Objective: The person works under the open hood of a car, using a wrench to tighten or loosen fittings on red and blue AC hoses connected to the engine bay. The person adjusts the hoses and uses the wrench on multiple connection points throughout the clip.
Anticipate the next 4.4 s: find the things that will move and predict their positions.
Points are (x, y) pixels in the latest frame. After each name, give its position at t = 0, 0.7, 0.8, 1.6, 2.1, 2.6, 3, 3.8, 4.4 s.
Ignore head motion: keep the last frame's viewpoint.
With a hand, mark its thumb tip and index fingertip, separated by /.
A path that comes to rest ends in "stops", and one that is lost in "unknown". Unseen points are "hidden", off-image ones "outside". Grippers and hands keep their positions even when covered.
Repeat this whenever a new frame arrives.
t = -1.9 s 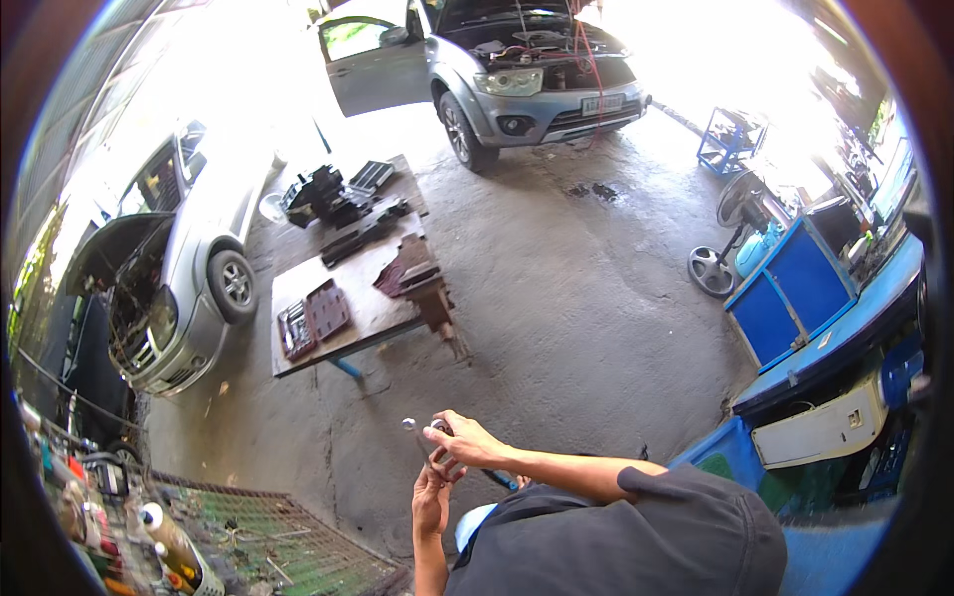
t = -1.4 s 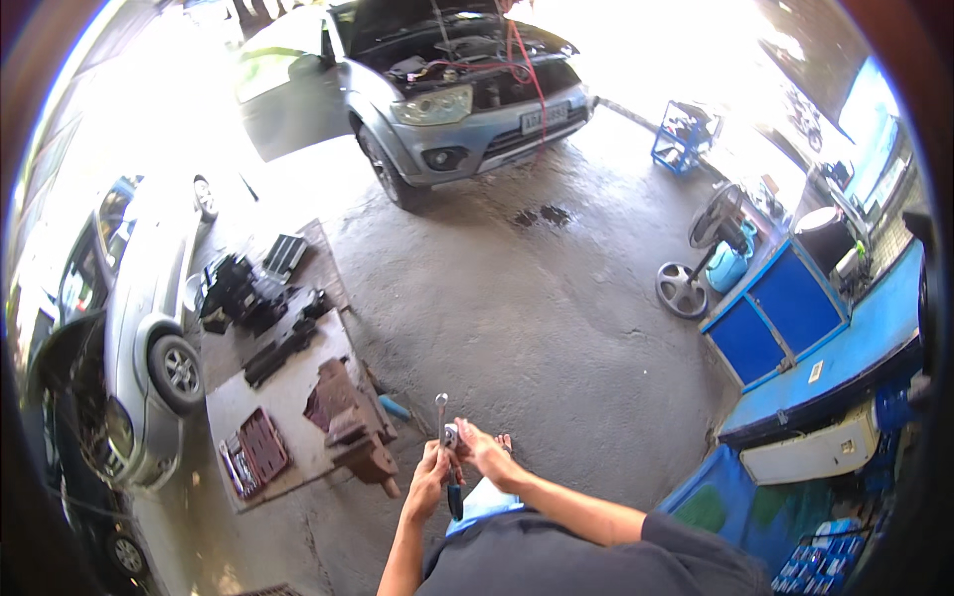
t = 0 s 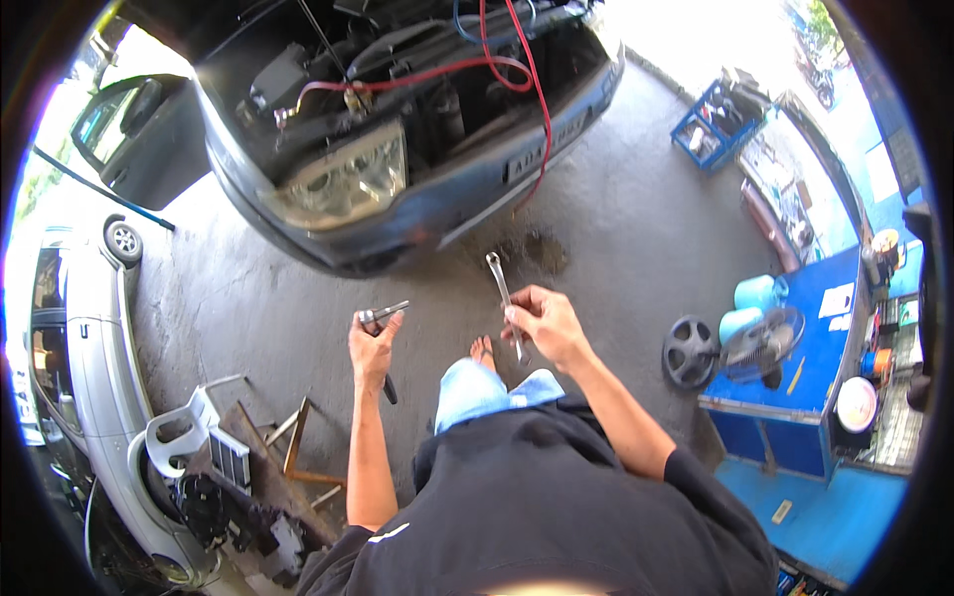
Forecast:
ratchet with socket and black-blue handle: (377, 347) (351, 162) (353, 155) (352, 148) (354, 158) (353, 158) (353, 157) (354, 152) (308, 139)
silver box-end wrench: (507, 305) (436, 143) (433, 142) (444, 141) (477, 122) (446, 136) (441, 138) (465, 124) (464, 142)
left hand: (399, 315)/(383, 314) (354, 141)/(358, 156) (352, 139)/(357, 155) (358, 146)/(358, 159) (347, 151)/(352, 161) (346, 149)/(350, 161) (349, 147)/(352, 159) (359, 143)/(357, 151) (339, 158)/(339, 145)
right hand: (510, 309)/(507, 308) (437, 133)/(435, 137) (435, 130)/(434, 134) (443, 132)/(444, 139) (461, 126)/(469, 138) (438, 128)/(428, 137) (433, 131)/(433, 132) (457, 124)/(462, 131) (463, 148)/(472, 161)

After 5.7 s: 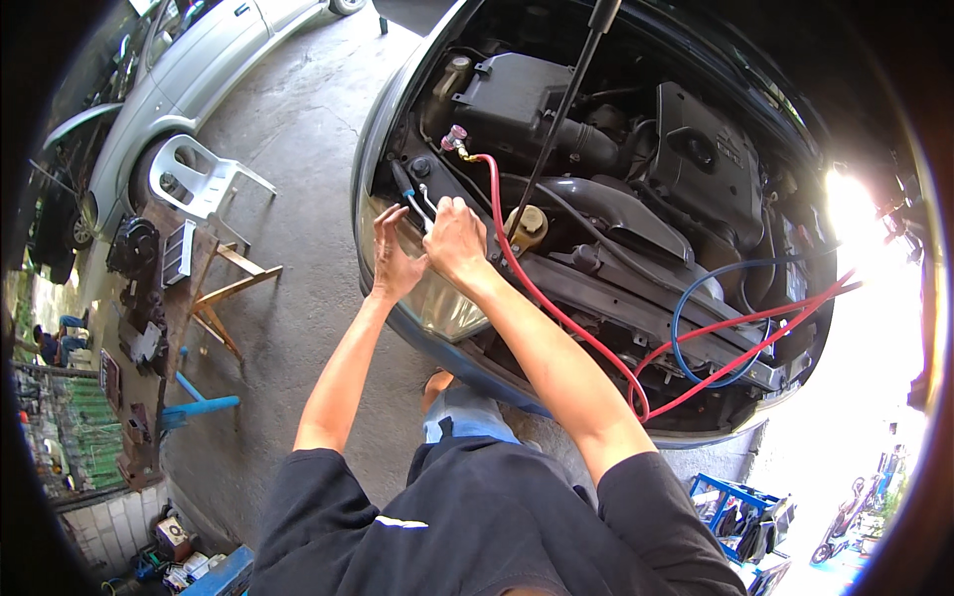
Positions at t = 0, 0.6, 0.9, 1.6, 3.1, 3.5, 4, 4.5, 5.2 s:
left hand: (431, 248)/(405, 207) (428, 244)/(412, 214) (437, 254)/(408, 213) (573, 333)/(578, 315) (573, 320)/(567, 317) (580, 321)/(574, 323) (555, 346)/(547, 344) (541, 375)/(540, 359) (443, 244)/(450, 219)
right hand: (436, 224)/(443, 216) (432, 226)/(441, 215) (456, 321)/(459, 312) (586, 330)/(592, 327) (572, 324)/(571, 329) (580, 332)/(584, 328) (558, 359)/(558, 353) (541, 393)/(544, 386) (552, 388)/(553, 377)

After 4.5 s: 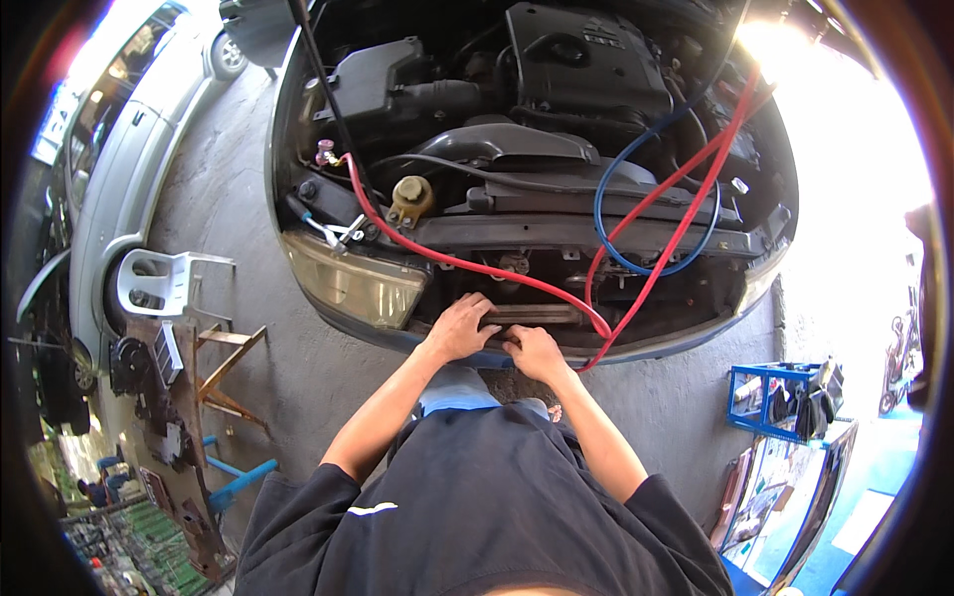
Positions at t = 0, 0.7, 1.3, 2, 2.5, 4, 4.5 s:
silver box-end wrench: (343, 231) (343, 231) (339, 233) (429, 295) (542, 324) (521, 257) (559, 256)
left hand: (496, 328)/(490, 313) (351, 247)/(347, 223) (341, 233)/(347, 228) (393, 291)/(384, 293) (494, 341)/(492, 332) (522, 256)/(529, 258) (522, 251)/(530, 257)
right hand: (507, 345)/(509, 337) (501, 336)/(502, 325) (499, 355)/(501, 345) (476, 328)/(461, 337) (541, 317)/(531, 319) (526, 265)/(528, 262) (561, 255)/(567, 253)

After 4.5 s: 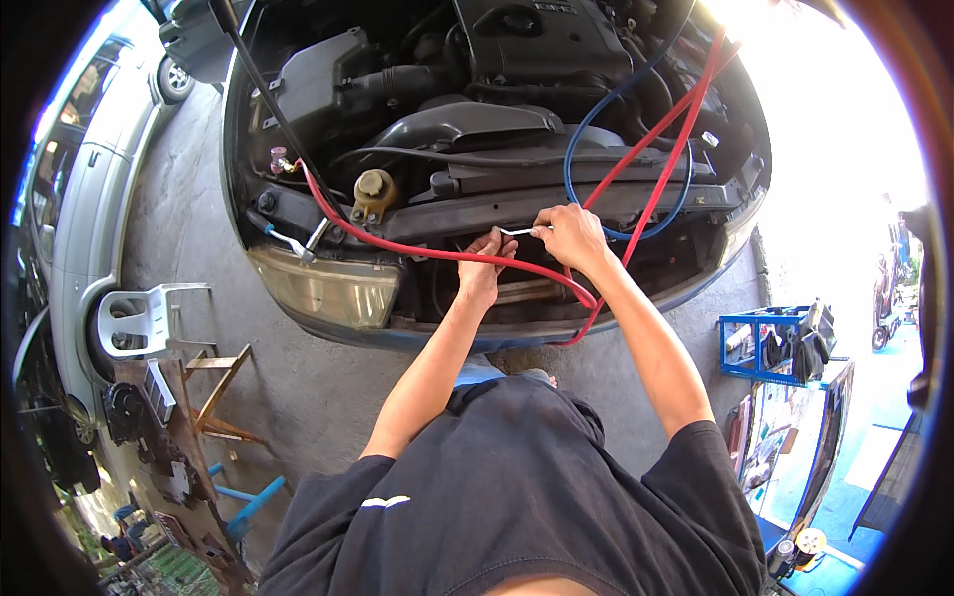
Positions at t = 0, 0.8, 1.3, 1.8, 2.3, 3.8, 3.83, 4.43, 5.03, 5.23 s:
silver box-end wrench: (534, 231) (464, 245) (630, 270) (629, 276) (634, 272) (629, 279) (629, 280) (629, 281) (564, 303) (521, 303)
left hand: (495, 230)/(503, 235) (489, 232)/(505, 220) (482, 222)/(492, 230) (476, 229)/(492, 227) (469, 217)/(471, 217) (479, 232)/(493, 231) (479, 232)/(493, 231) (482, 231)/(492, 229) (482, 227)/(491, 228) (479, 223)/(488, 227)
right hand: (535, 229)/(542, 226) (456, 246)/(461, 241) (621, 257)/(623, 253) (621, 263)/(624, 261) (626, 265)/(630, 262) (635, 269)/(635, 268) (634, 269)/(635, 268) (634, 271)/(636, 270) (551, 303)/(563, 306) (510, 304)/(517, 303)

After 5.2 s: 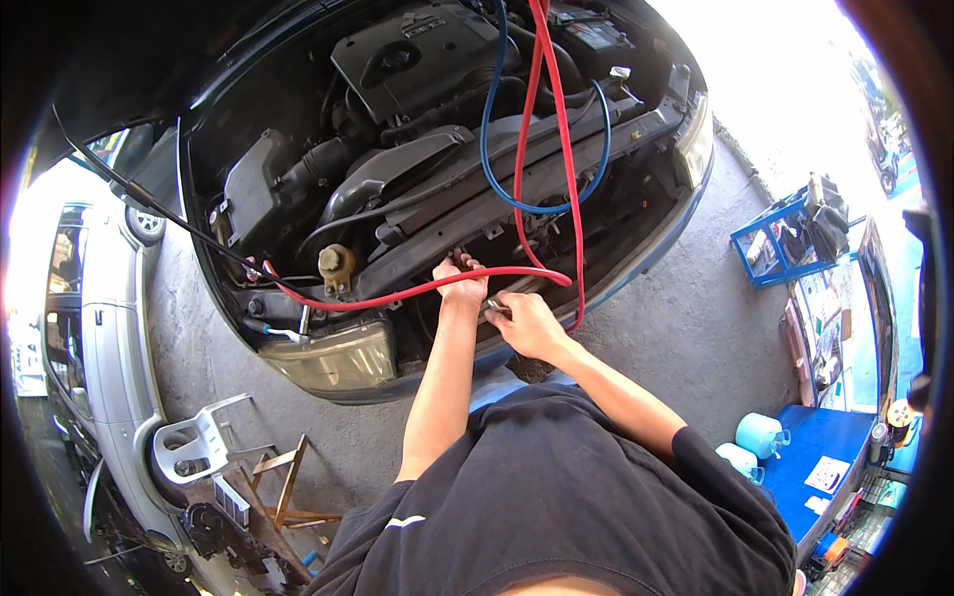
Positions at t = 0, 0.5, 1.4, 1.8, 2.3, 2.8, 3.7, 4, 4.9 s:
silver box-end wrench: (502, 310) (477, 274) (476, 282) (481, 280) (482, 278) (476, 272) (473, 265) stops
left hand: (445, 252)/(453, 253) (432, 267)/(443, 264) (430, 267)/(441, 263) (428, 267)/(440, 257) (425, 261)/(444, 250) (433, 261)/(442, 253) (439, 270)/(437, 246) (438, 270)/(437, 247) (449, 276)/(440, 248)
right hand: (491, 315)/(499, 311) (453, 250)/(465, 266) (448, 259)/(454, 265) (453, 253)/(458, 265) (450, 254)/(459, 258) stops

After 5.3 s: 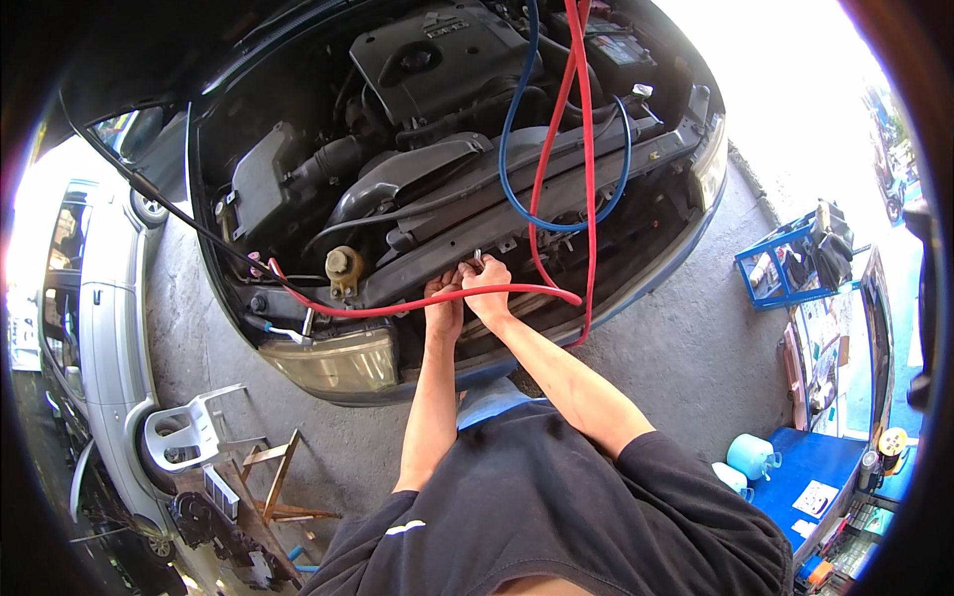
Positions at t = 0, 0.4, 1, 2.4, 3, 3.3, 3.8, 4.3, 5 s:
silver box-end wrench: (484, 274) (484, 275) (493, 278) (519, 321) (665, 366) (721, 349) (784, 280) (847, 313) hidden
small dark car part: hidden hidden (450, 282) (451, 311) (606, 342) (668, 324) (712, 248) (771, 220) (784, 258)
left hand: (457, 286)/(450, 255) (457, 284)/(451, 255) (451, 280)/(450, 263) (440, 304)/(444, 302) (613, 344)/(608, 336) (669, 320)/(669, 314) (712, 237)/(713, 237) (771, 208)/(771, 216) (782, 241)/(782, 248)
right hand: (464, 264)/(470, 265) (463, 263)/(471, 267) (469, 266)/(476, 271) (496, 313)/(502, 311) (657, 351)/(647, 353) (721, 324)/(712, 327) (780, 270)/(778, 274) (853, 300)/(847, 308) (867, 315)/(859, 328)

